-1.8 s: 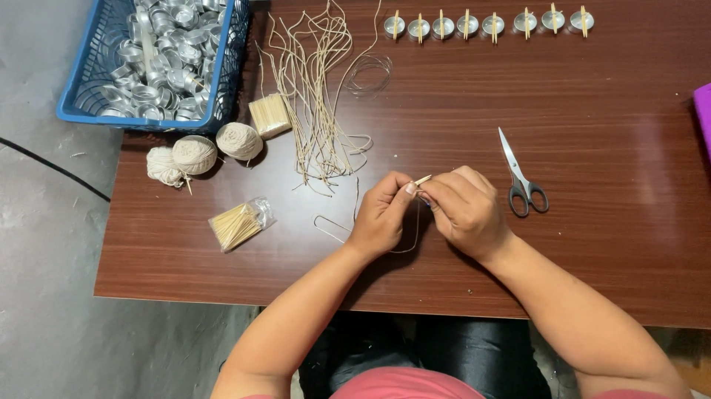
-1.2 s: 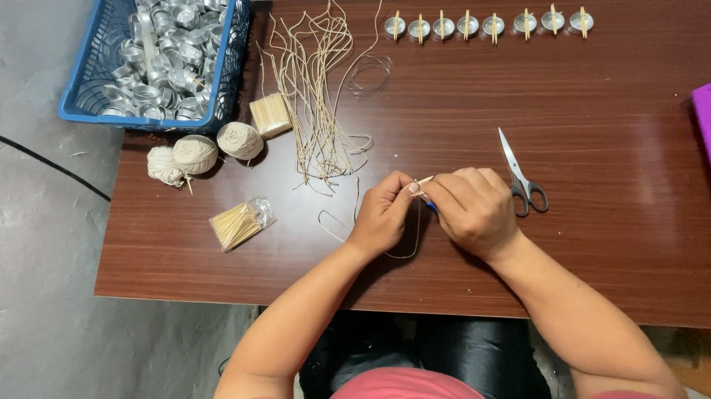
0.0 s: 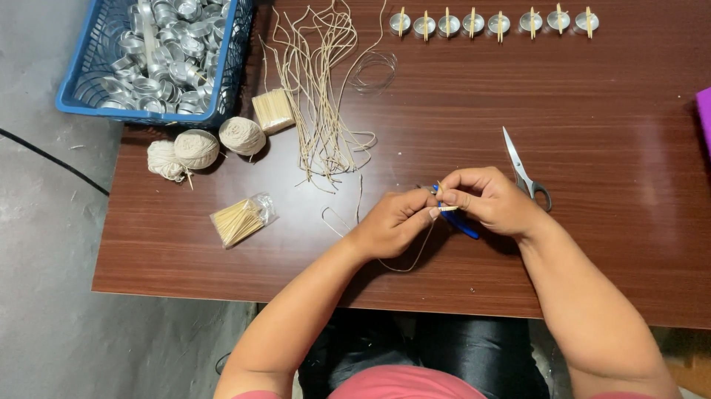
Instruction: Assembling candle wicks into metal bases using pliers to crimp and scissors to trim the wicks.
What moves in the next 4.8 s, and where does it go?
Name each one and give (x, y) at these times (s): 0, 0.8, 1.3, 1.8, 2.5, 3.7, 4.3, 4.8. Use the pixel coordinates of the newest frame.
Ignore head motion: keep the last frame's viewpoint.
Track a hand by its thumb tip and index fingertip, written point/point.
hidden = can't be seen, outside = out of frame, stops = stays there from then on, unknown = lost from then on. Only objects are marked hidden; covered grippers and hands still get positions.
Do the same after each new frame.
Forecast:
bound toothpick pair with wick: (441, 208) (441, 206) (438, 199) (434, 194) (419, 179) (405, 174) (418, 184) (420, 185)
single toothpick: hidden (440, 188) (435, 183) (430, 178) (411, 168) (419, 167) (428, 174) (431, 174)
blue-handled pliers: (450, 212) (450, 212) (450, 212) (450, 212) (450, 212) (467, 203) (447, 204) (450, 199)
long wick string: (400, 270) (401, 263) (401, 259) (413, 256) (409, 245) (410, 237) stops
left hand: (436, 209)/(436, 219) (436, 203)/(438, 212) (431, 197)/(436, 205) (432, 205)/(438, 201) (422, 195)/(424, 192) (402, 174)/(408, 180) (410, 182)/(416, 192) (411, 181)/(417, 192)
right hand: (439, 191)/(436, 202) (442, 188)/(432, 191) (440, 186)/(432, 190) (445, 175)/(438, 166) (457, 161)/(451, 154) (484, 201)/(442, 196) (453, 201)/(426, 201) (449, 198)/(435, 200)

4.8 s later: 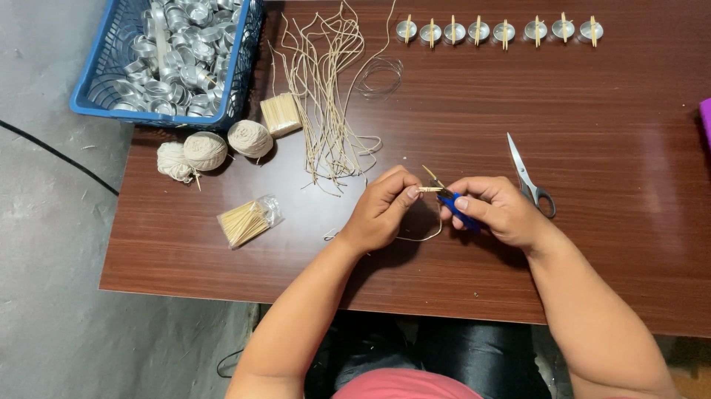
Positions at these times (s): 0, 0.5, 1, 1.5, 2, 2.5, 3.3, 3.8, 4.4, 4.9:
bound toothpick pair with wick: (424, 190) (416, 178) (421, 177) (432, 194) (435, 196) (436, 200) (435, 192) (433, 205) (430, 208) (429, 187)
single toothpick: (435, 178) (437, 177) (490, 147) stops
blue-handled pliers: (454, 204) (459, 185) (463, 178) (469, 175) (469, 175) (469, 175) (461, 175) (461, 180) (465, 183) (462, 177)
long wick string: (417, 241) (415, 237) (415, 239) (424, 255) (433, 250) (432, 250) (431, 246) (426, 267) (425, 270) (425, 259)
left hand: (416, 186)/(422, 196) (406, 177)/(414, 188) (416, 184)/(423, 187) (425, 196)/(428, 202) (428, 205)/(439, 200) (430, 215)/(436, 207) (430, 205)/(434, 200) (431, 213)/(432, 208) (428, 214)/(429, 210) (426, 200)/(430, 197)
right hand: (453, 202)/(438, 205) (456, 192)/(447, 181) (456, 188)/(463, 165) (433, 195)/(427, 195) (438, 190)/(438, 196) (439, 193)/(436, 201) (462, 176)/(461, 161) (447, 198)/(444, 190) (445, 196)/(434, 195) (463, 181)/(453, 167)

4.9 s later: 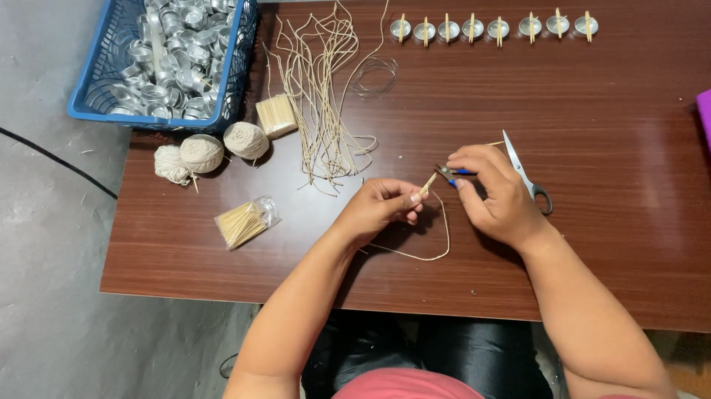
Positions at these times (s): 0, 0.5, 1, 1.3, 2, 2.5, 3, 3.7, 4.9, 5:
bound toothpick pair with wick: (425, 186) (412, 171) (413, 172) (414, 170) (413, 168) (408, 168) (414, 180) stops
black-handled scissors: (523, 177) (523, 177) (530, 185) (535, 189) (525, 202) (463, 228) (441, 242) (441, 240) (448, 237) (453, 229)
long wick string: (422, 258) (420, 255) (411, 255) (408, 254) (406, 250) (409, 248) (405, 242) (412, 243) stops
left hand: (423, 198)/(427, 196) (408, 182)/(416, 182) (409, 182)/(417, 182) (409, 183)/(418, 179) (408, 180)/(416, 179) (405, 176)/(413, 177) (412, 185)/(418, 189) stops
right hand: (458, 179)/(448, 165) (524, 183)/(528, 167) (524, 204)/(540, 189) (545, 207)/(553, 209) (541, 223)/(531, 197) (468, 261)/(446, 229) (452, 273)/(428, 247) (447, 266)/(431, 246) (450, 264)/(439, 250) (451, 255)/(440, 238)

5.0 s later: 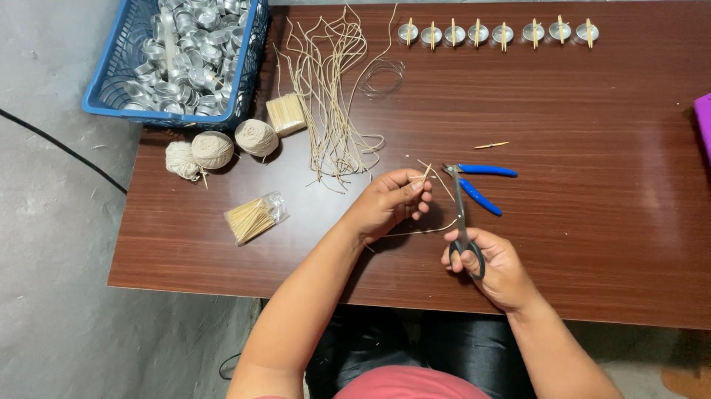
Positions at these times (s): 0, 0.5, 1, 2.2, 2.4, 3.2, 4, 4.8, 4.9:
bound toothpick pair with wick: (424, 176) (418, 164) (419, 164) (450, 195) (447, 190) (448, 205) (429, 180) (433, 194) (433, 193)
black-handled scissors: (462, 225) (532, 179) (540, 182) (533, 180) stops
left hand: (423, 182)/(430, 185) (416, 176)/(424, 173) (415, 180)/(420, 168) (441, 206)/(443, 195) (435, 194)/(436, 190) (440, 211)/(444, 209) (433, 188)/(429, 180) (425, 175)/(427, 173) (423, 176)/(426, 175)
right hand: (459, 252)/(447, 235) (525, 206)/(538, 190) (540, 204)/(553, 195) (457, 194)/(454, 191) (459, 188)/(457, 184) (459, 192)/(457, 196) (442, 192)/(442, 184) (440, 205)/(437, 206) (439, 204)/(436, 204)

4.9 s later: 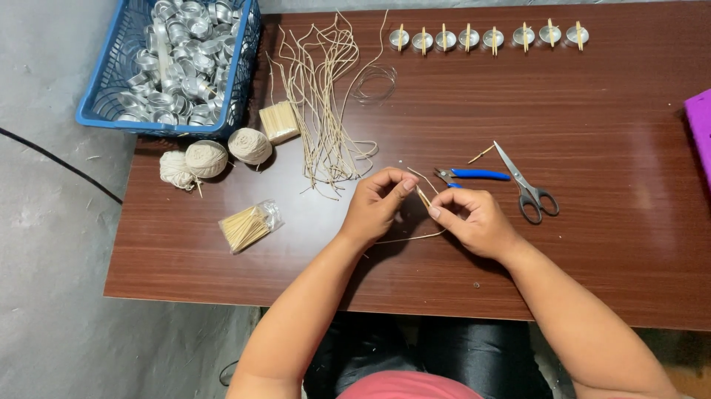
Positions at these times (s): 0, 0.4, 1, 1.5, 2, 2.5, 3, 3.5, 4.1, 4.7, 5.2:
left hand: (414, 181)/(417, 181) (412, 176)/(415, 177) (426, 192)/(429, 182) (424, 191)/(428, 187) (426, 194)/(430, 190) (428, 195)/(428, 199) (422, 199)/(421, 205) (422, 197)/(422, 203) (430, 196)/(430, 191) (431, 199)/(431, 195) (433, 199)/(431, 198)
right hand: (431, 209)/(428, 210) (430, 208)/(431, 196) (443, 192)/(438, 188) (442, 191)/(440, 191) (443, 189)/(442, 191) (445, 189)/(447, 191) (442, 195)/(443, 194) (441, 195)/(444, 194) (437, 197)/(439, 194) (440, 200)/(437, 200) (434, 205)/(433, 205)

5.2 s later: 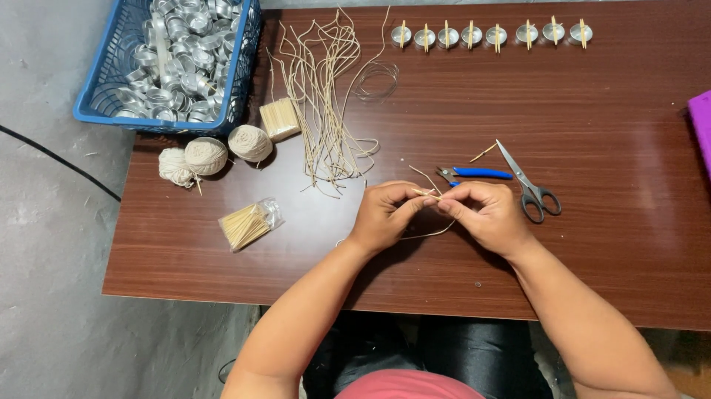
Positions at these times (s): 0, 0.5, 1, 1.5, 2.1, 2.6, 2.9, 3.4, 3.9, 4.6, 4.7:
bound toothpick pair with wick: (432, 196) (429, 193) (431, 190) (446, 172) (446, 172) (446, 173) (442, 174) (475, 150) (479, 150) (473, 153) (469, 154)
left hand: (435, 198)/(433, 197) (433, 197)/(429, 203) (434, 197)/(434, 195) (322, 89)/(324, 87) (174, 108)/(168, 101) (169, 102)/(165, 94) (154, 87)/(168, 74) (406, 147)/(406, 151) (413, 154)/(412, 147) (216, 39)/(195, 24) (186, 77)/(173, 66)
right hand: (436, 204)/(434, 204) (440, 199)/(439, 201) (441, 195)/(439, 197) (454, 180)/(454, 177) (454, 180)/(456, 178) (453, 180)/(457, 178) (451, 182)/(455, 181) (485, 161)/(481, 161) (487, 159)/(485, 158) (485, 164)/(483, 166) (480, 166)/(478, 169)

